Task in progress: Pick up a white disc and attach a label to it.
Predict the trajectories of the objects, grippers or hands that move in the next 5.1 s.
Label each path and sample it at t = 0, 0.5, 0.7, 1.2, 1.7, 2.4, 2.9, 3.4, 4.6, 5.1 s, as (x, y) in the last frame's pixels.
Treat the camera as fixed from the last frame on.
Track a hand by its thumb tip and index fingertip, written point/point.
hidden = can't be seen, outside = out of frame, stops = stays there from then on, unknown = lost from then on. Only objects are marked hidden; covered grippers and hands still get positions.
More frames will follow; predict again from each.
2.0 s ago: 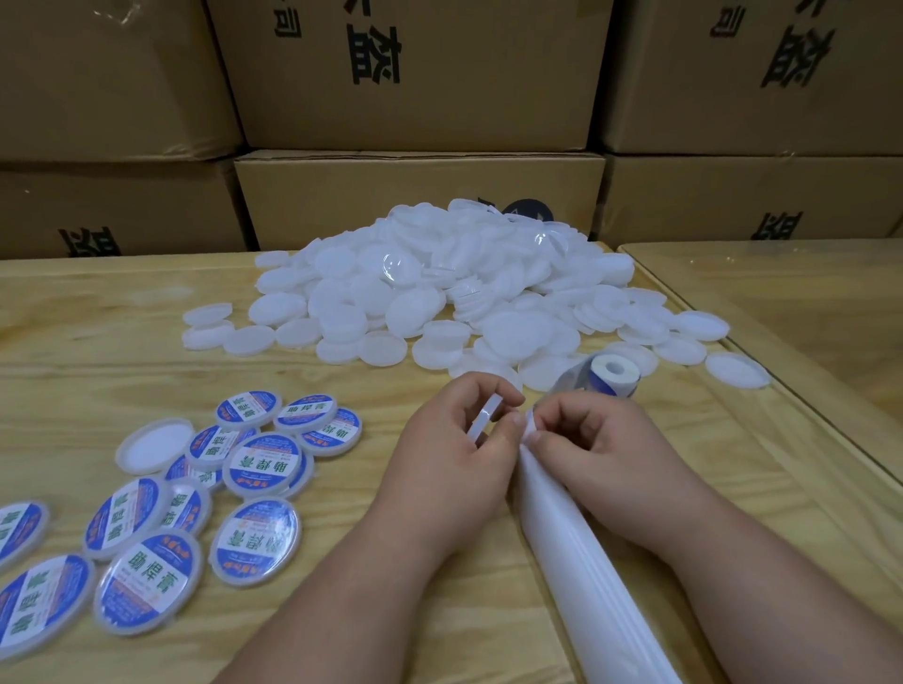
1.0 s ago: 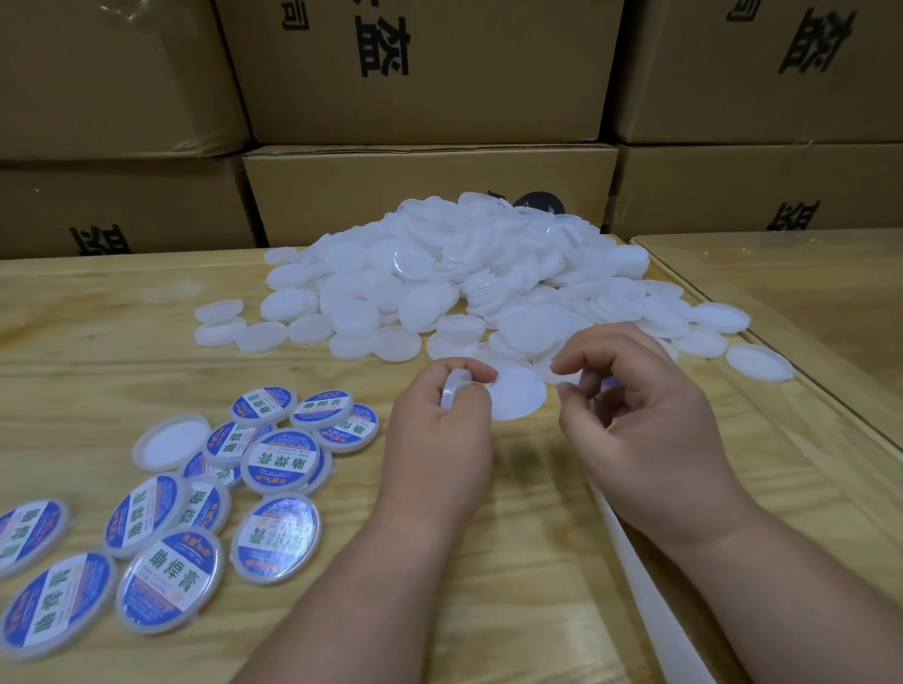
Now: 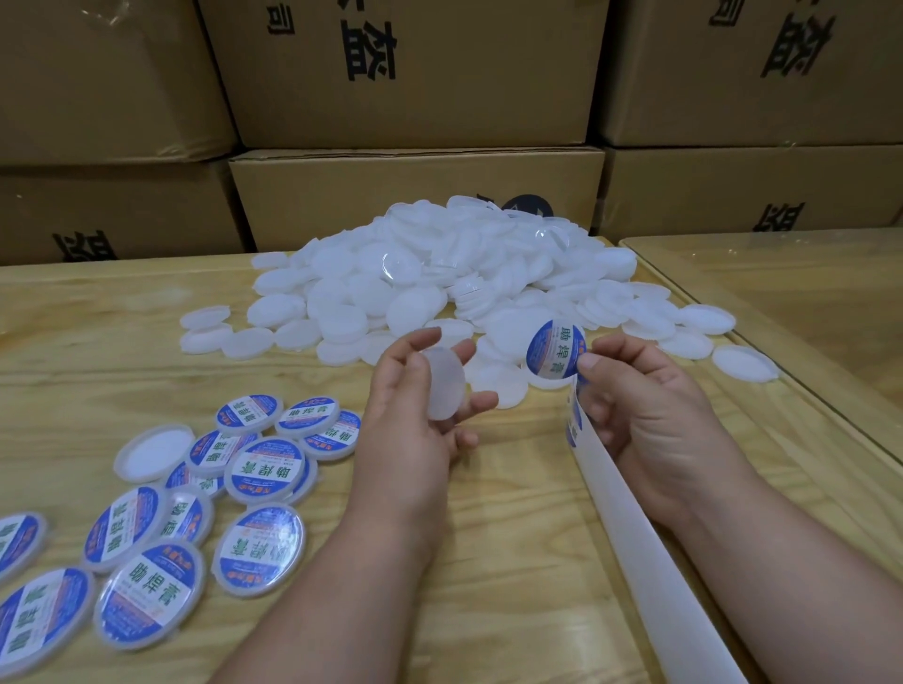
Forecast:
white plastic disc: (442, 382) (459, 395) (471, 399) (491, 403) (489, 404) (474, 391) (405, 374) (326, 373) (337, 450) (337, 450)
round blue label: (556, 350) (526, 373) (506, 397) (500, 403) (501, 406) (483, 390) (405, 374) (326, 373) (337, 448) (337, 448)
roll of labels with backing strip: (618, 508) (618, 508) (618, 508) (618, 508) (618, 508) (618, 508) (618, 508) (618, 508) (571, 468) (581, 481)
left hand: (415, 349)/(447, 329) (436, 387)/(475, 351) (463, 416)/(497, 360) (492, 398)/(526, 365) (493, 367)/(522, 361) (497, 385)/(489, 343) (354, 349)/(450, 348) (356, 347)/(387, 333) (580, 513)/(611, 525) unknown
right hand: (572, 364)/(592, 354) (540, 382)/(566, 364) (537, 397)/(545, 376) (528, 400)/(540, 384) (523, 403)/(537, 387) (536, 395)/(522, 387) (546, 392)/(531, 380) (558, 388)/(532, 382) (593, 387)/(556, 374) unknown

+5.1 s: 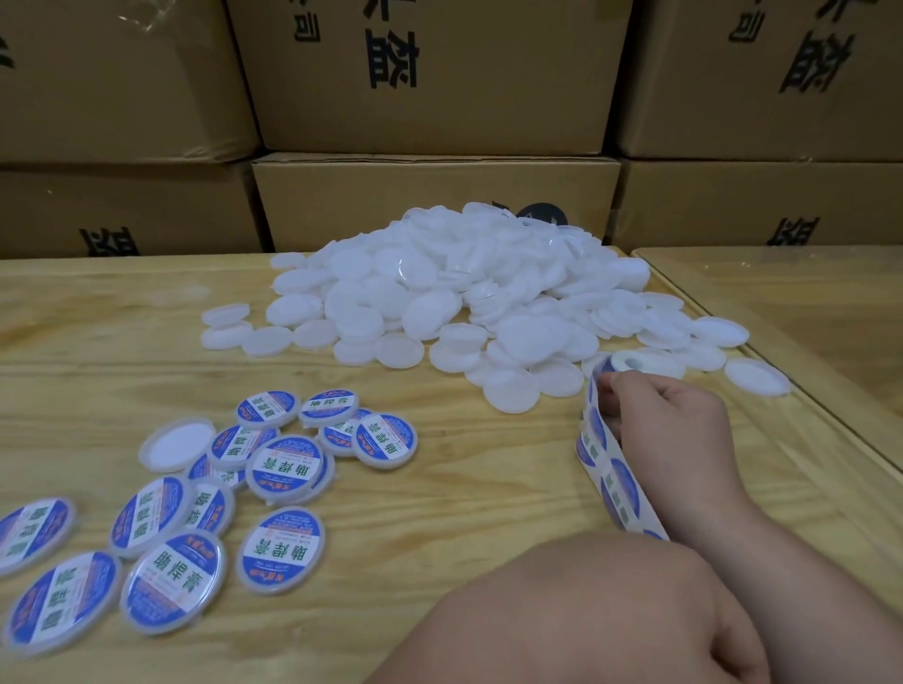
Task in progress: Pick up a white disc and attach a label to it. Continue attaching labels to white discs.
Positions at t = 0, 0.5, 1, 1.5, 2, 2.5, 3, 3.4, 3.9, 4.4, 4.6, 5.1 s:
roll of labels with backing strip: (604, 487) (611, 496) (618, 506) (616, 515) (625, 503) (614, 509) (596, 513) (594, 511) (594, 514) (592, 507) (599, 518) (599, 518)
white plastic disc: (511, 391) (511, 391) (511, 391) (524, 424) (531, 407) (515, 419) (521, 431) (506, 424) (506, 425) (447, 399) (462, 404) (466, 405)
round blue label: hidden hidden hidden (579, 446) (570, 380) (578, 386) (564, 409) (560, 412) (549, 421) (501, 382) (523, 395) (529, 404)
round blue label: hidden hidden hidden (602, 515) (594, 445) (589, 452) (575, 470) (569, 470) (565, 480) (568, 466) (580, 479) (580, 479)
round blue label: hidden hidden (664, 604) (645, 600) (630, 518) (622, 532) (609, 545) (609, 547) (606, 556) (609, 539) (618, 556) (618, 556)

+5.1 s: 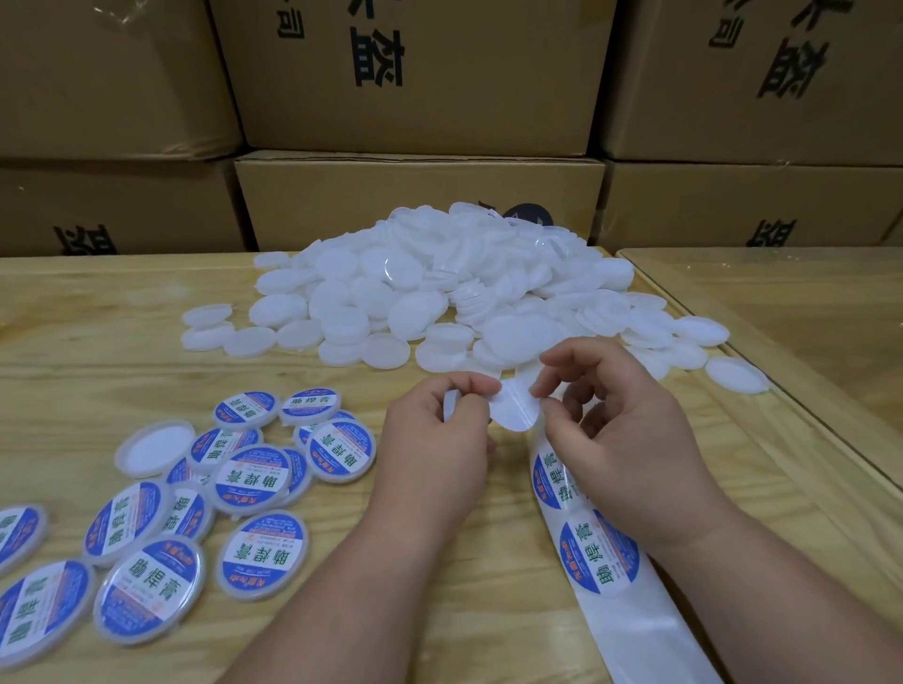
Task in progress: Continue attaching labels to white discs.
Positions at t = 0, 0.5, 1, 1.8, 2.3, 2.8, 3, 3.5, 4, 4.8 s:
white plastic disc: (451, 405) (448, 403) (459, 414) (472, 398) (492, 403) (490, 404) (487, 400) (469, 393) (428, 359) (291, 448)
round blue label: (514, 403) (510, 392) (518, 390) (513, 393) (502, 408) (497, 406) (489, 400) (472, 393) (428, 358) (291, 446)
left hand: (472, 400)/(500, 391) (472, 400)/(500, 385) (483, 394)/(492, 367) (454, 368)/(487, 357) (488, 404)/(514, 367) (504, 382)/(513, 367) (505, 393)/(508, 361) (506, 388)/(496, 348) (459, 351)/(485, 378) (342, 357)/(369, 347)
right hand: (544, 409)/(536, 362) (540, 416)/(530, 370) (543, 404)/(543, 374) (544, 393)/(552, 363) (536, 396)/(541, 367) (546, 391)/(543, 370) (549, 386)/(541, 370) (583, 375)/(565, 373) (594, 377)/(572, 372) (592, 377)/(573, 373)

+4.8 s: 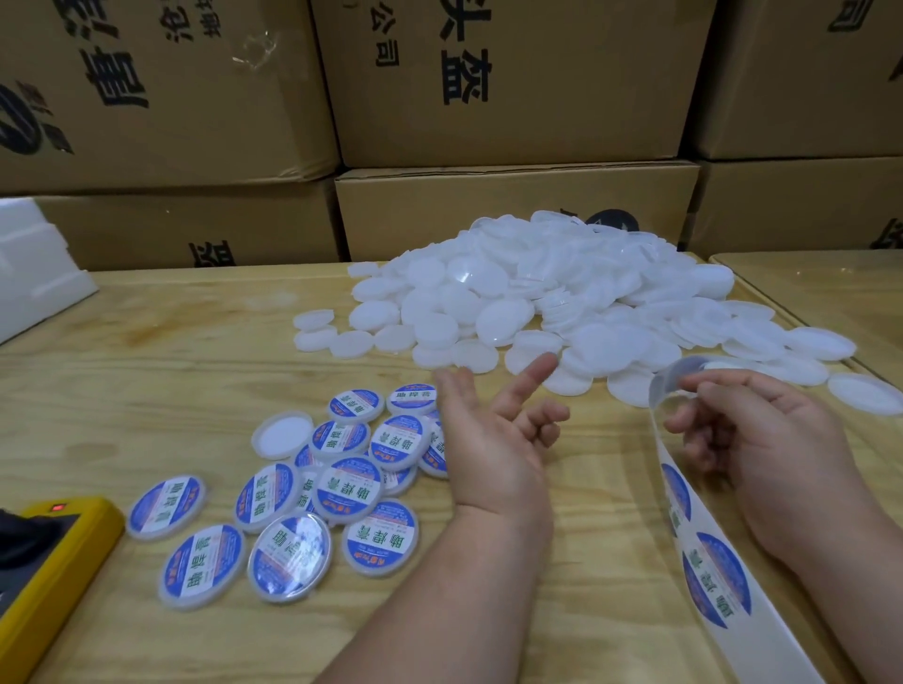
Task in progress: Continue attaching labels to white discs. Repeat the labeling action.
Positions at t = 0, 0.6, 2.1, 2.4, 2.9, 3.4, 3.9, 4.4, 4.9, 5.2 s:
roll of labels with backing strip: (696, 533) (700, 535) (767, 565) (752, 593) (714, 578) (730, 576) (729, 583) (706, 572) (680, 588) (680, 588)
white plastic disc: hidden hidden (644, 445) (645, 475) (582, 427) (556, 425) (596, 453) (537, 428) (528, 426) (528, 426)
round blue label: (676, 495) (685, 497) (727, 473) (716, 508) (669, 491) (679, 461) (666, 458) (606, 430) stops
round blue label: (717, 580) (722, 586) (773, 554) (764, 602) (720, 580) (718, 544) (706, 538) (683, 522) (676, 553) (676, 553)
left hand: (449, 361)/(467, 351) (632, 422)/(566, 339) (683, 472)/(646, 402) (634, 483)/(639, 423) (597, 430)/(626, 396) (567, 429)/(595, 383) (680, 462)/(655, 431) (562, 419)/(585, 407) stops
right hand: (702, 389)/(679, 384) (653, 400)/(692, 465) (698, 422)/(758, 463) (686, 457)/(728, 486) (644, 426)/(680, 485) (664, 401)/(668, 469) (648, 444)/(648, 478) (670, 474)/(624, 446) (632, 446)/(603, 398) (632, 437)/(611, 408)

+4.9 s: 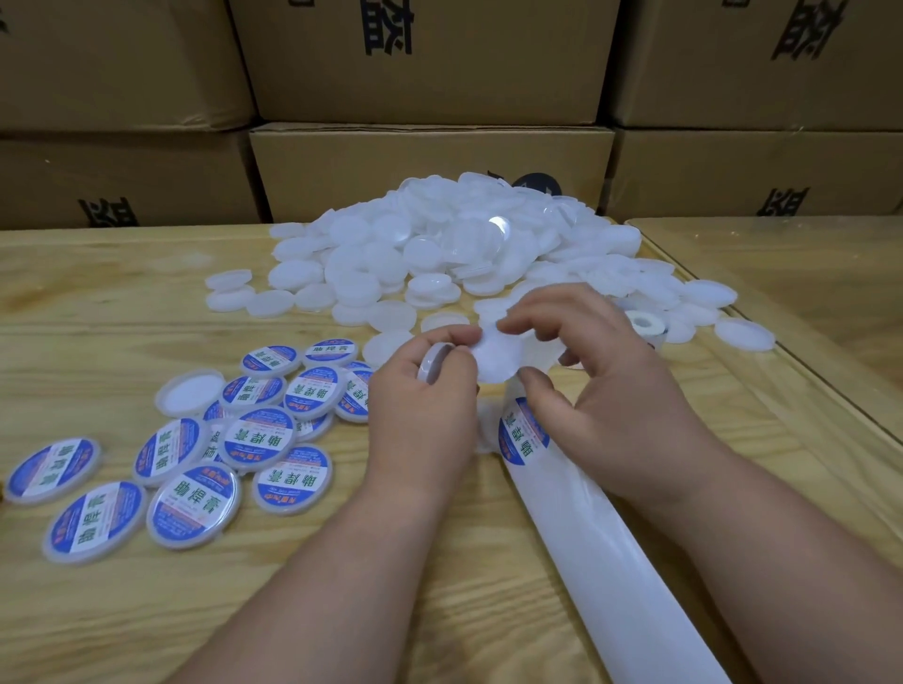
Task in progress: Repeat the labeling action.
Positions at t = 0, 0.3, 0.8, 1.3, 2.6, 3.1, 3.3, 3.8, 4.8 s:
white plastic disc: (435, 362) (434, 363) (438, 368) (447, 355) (477, 372) (458, 360) (450, 357) (397, 337) hidden
round blue label: (497, 353) (496, 351) (510, 331) (527, 324) (482, 374) (460, 361) (453, 357) (397, 337) hidden
left hand: (460, 359)/(481, 335) (462, 357)/(485, 340) (440, 349)/(452, 300) (451, 338)/(460, 312) (469, 368)/(489, 336) (476, 363)/(466, 318) (485, 349)/(461, 313) (399, 330)/(350, 277) (369, 338)/(330, 282)
right hand: (527, 375)/(498, 329) (528, 367)/(507, 339) (537, 349)/(537, 321) (554, 331)/(564, 305) (512, 366)/(520, 351) (533, 350)/(520, 355) (547, 342)/(534, 347) (565, 336)/(550, 340) (575, 332)/(561, 336)

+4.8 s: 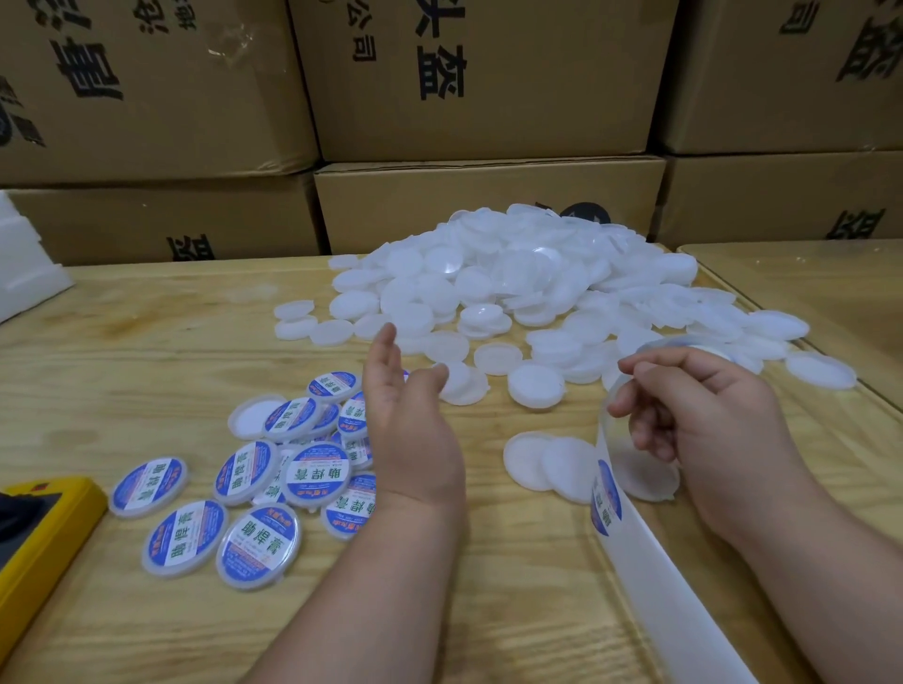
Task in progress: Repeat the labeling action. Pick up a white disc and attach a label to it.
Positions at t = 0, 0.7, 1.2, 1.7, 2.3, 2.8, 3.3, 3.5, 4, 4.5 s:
roll of labels with backing strip: (624, 525) (630, 528) (650, 518) (656, 499) (664, 494) (659, 497) (665, 501) (663, 499) (660, 494) (633, 492)
white plastic disc: (464, 384) (479, 386) (485, 390) (498, 394) (570, 400) (576, 415) (575, 418) (577, 419) (570, 411) (522, 388)
round blue label: (605, 496) (615, 501) (633, 484) (632, 455) (631, 428) (631, 435) (639, 438) (637, 434) (633, 423) (572, 372)
left hand: (430, 372)/(396, 318) (511, 423)/(492, 359) (494, 384)/(492, 384) (498, 390)/(480, 351) (581, 401)/(572, 409) (632, 426)/(618, 374) (628, 416)/(626, 392) (643, 429)/(628, 399) (617, 403)/(604, 398) (551, 356)/(541, 364)
right hand: (636, 369)/(622, 373) (583, 404)/(633, 457) (610, 418)/(660, 454) (616, 390)/(664, 437) (621, 367)/(626, 416) (617, 385)/(619, 413) (617, 379)/(631, 413) (626, 374)/(645, 415) (623, 373)/(656, 409) (632, 377)/(666, 380)

